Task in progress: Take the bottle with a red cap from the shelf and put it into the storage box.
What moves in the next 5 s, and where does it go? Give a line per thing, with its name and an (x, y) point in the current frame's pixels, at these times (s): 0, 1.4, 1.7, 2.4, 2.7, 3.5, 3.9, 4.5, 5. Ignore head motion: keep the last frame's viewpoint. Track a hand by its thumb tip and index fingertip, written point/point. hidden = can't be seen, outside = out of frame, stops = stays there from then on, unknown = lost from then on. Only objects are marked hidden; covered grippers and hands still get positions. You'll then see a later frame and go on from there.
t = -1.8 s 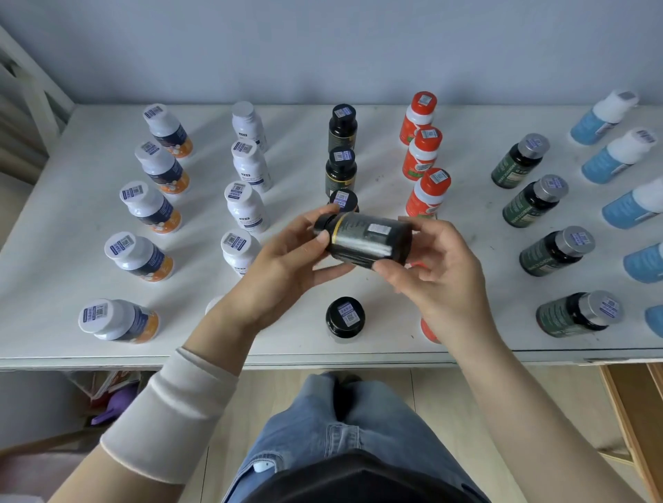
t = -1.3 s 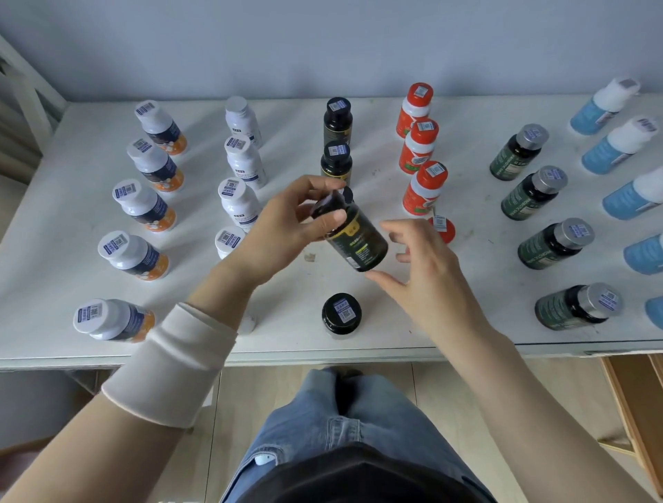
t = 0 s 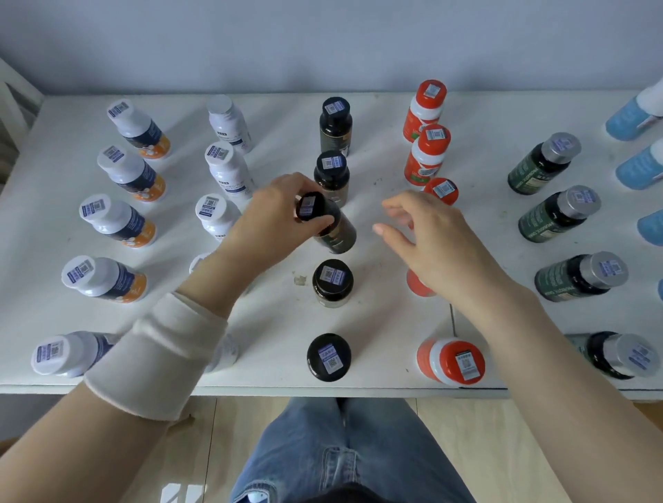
black-capped dark bottle: (326, 222) (348, 210) (354, 198) (338, 223) (334, 227) stops
black-capped dark bottle: (331, 176) (331, 176) (331, 176) (331, 176) (331, 176) (349, 153) (360, 175) (346, 182) (347, 167)
left hand: (328, 213)/(319, 188) (309, 191)/(331, 192) (340, 172)/(328, 153) (344, 235)/(349, 200) (349, 186)/(341, 160) (309, 123)/(313, 119) (316, 167)/(313, 135) (301, 148)/(335, 160) (319, 133)/(327, 108)
right hand: (375, 220)/(382, 193) (332, 247)/(380, 196) (350, 249)/(388, 202) (372, 219)/(379, 173) (375, 205)/(383, 161) (370, 171)/(377, 136) (381, 168)/(386, 151) (331, 200)/(373, 160) (358, 209)/(380, 161)

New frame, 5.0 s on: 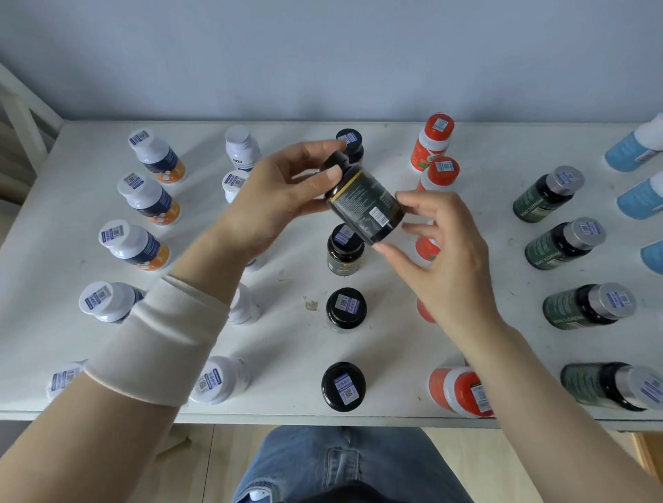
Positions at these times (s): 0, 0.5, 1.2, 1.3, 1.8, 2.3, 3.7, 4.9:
black-capped dark bottle: (362, 199) (347, 199) (343, 208) stops
black-capped dark bottle: (349, 144) (349, 144) (350, 156) (350, 152) (359, 146) (340, 181) outside outside
left hand: (339, 171)/(346, 147) (348, 201)/(366, 178) (361, 161)/(355, 135) (360, 151)/(354, 129) (343, 129)/(335, 107) (316, 172)/(318, 128) outside outside
right hand: (375, 242)/(397, 197) (383, 213)/(388, 174) (385, 173)/(388, 146) (386, 168)/(391, 145) (392, 142)/(358, 164) (359, 219)/(368, 175) outside outside

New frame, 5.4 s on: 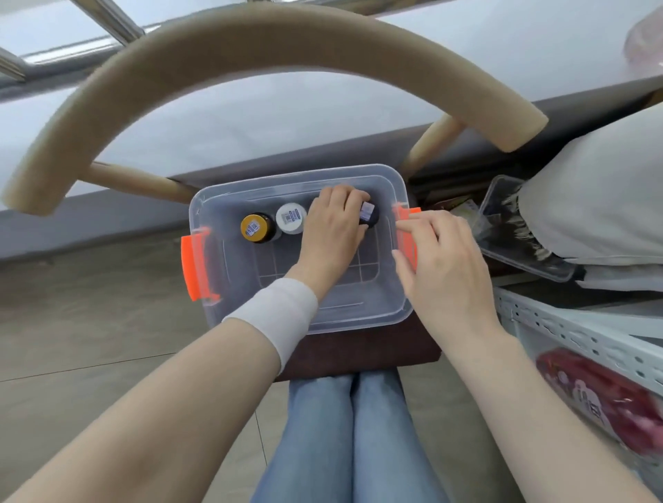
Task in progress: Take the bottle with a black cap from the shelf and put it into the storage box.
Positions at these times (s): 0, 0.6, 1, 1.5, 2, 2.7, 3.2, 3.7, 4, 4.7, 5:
black-capped dark bottle: (367, 213) (368, 234) (368, 234) (368, 234) (368, 234) (368, 234) (368, 234) (368, 234) hidden hidden hidden
left hand: (355, 235)/(357, 207) outside/(473, 499) unknown
right hand: (400, 255)/(405, 225) outside unknown

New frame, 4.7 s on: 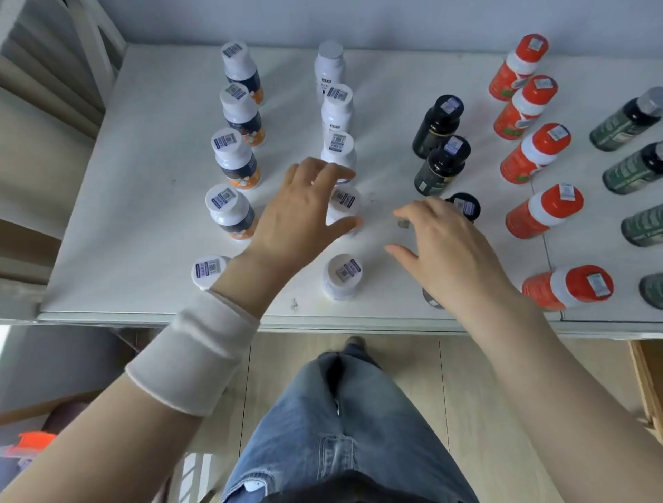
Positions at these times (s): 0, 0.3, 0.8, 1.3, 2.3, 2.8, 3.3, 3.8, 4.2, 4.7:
white bottle with blue-striped label: (343, 204) (343, 202) (365, 176) (355, 170) (344, 213) stops
white bottle with blue-striped label: (339, 150) (339, 150) (339, 150) (339, 150) (339, 150) (339, 150) (352, 134) (351, 123) (350, 125) (345, 116)
left hand: (357, 218)/(347, 175) (343, 200)/(337, 171) (350, 175)/(347, 154) (331, 165)/(330, 121) (351, 225)/(358, 186) (353, 175)/(346, 146) (340, 129)/(335, 108) (335, 115)/(334, 95) (333, 123)/(333, 88) (312, 87)/(335, 78)
right hand: (384, 237)/(395, 198) (388, 195)/(392, 176) (381, 195)/(395, 151) (383, 205)/(393, 149) (384, 188)/(396, 152) (379, 177)/(391, 141) (385, 119)/(389, 115) (385, 120)/(378, 107) (370, 161)/(385, 113) (346, 155)/(375, 100)

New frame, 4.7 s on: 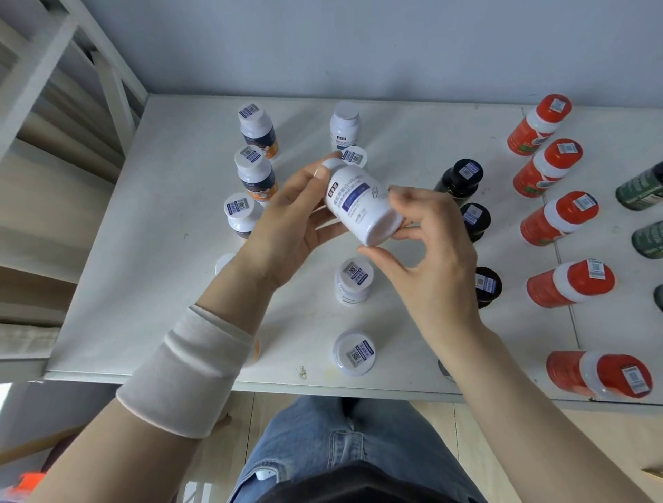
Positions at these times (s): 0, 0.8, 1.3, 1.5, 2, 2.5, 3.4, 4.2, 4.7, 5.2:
white bottle with blue-striped label: (360, 202) (350, 221) stops
white bottle with blue-striped label: (354, 157) (354, 157) (354, 157) (352, 168) (379, 149) (365, 165) (358, 143) (349, 171) stops
white bottle with plain foil-like top: (345, 125) (345, 125) (345, 125) (345, 125) (345, 125) (345, 125) (345, 125) (345, 125) (357, 119) (378, 137)
left hand: (327, 166)/(351, 158) (354, 228)/(367, 197) (363, 179)/(360, 141) (359, 171)/(355, 144) (353, 142)/(357, 133) (347, 160)/(351, 133) (350, 112)/(357, 90) (364, 163)/(369, 136) (358, 108)/(357, 82) (393, 142)/(384, 85)
right hand: (361, 238)/(393, 190) (389, 208)/(401, 183) (390, 184)/(400, 157) (390, 179)/(397, 156) (385, 184)/(403, 136) (385, 193)/(398, 151) (375, 175)/(394, 149) (389, 165)/(395, 143) (385, 132)/(396, 104) (372, 174)/(378, 136)

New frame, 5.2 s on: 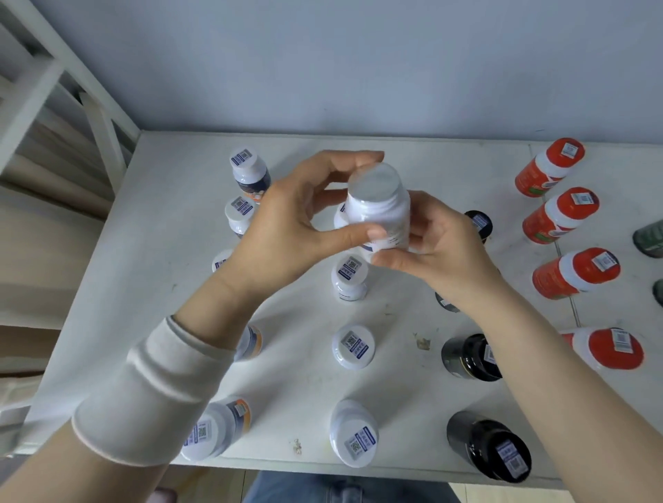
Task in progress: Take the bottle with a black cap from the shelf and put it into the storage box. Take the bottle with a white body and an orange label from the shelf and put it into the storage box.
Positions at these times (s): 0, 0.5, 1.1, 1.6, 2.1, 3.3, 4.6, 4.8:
white bottle with plain foil-like top: (377, 208) (378, 262) outside outside outside outside hidden hidden
left hand: (394, 226)/(383, 160) (346, 250)/(355, 205) outside outside outside outside outside/(132, 456) (180, 472)/(166, 414)
right hand: (371, 257)/(377, 207) (400, 285)/(383, 248) outside outside outside outside outside/(262, 455) (266, 462)/(267, 423)

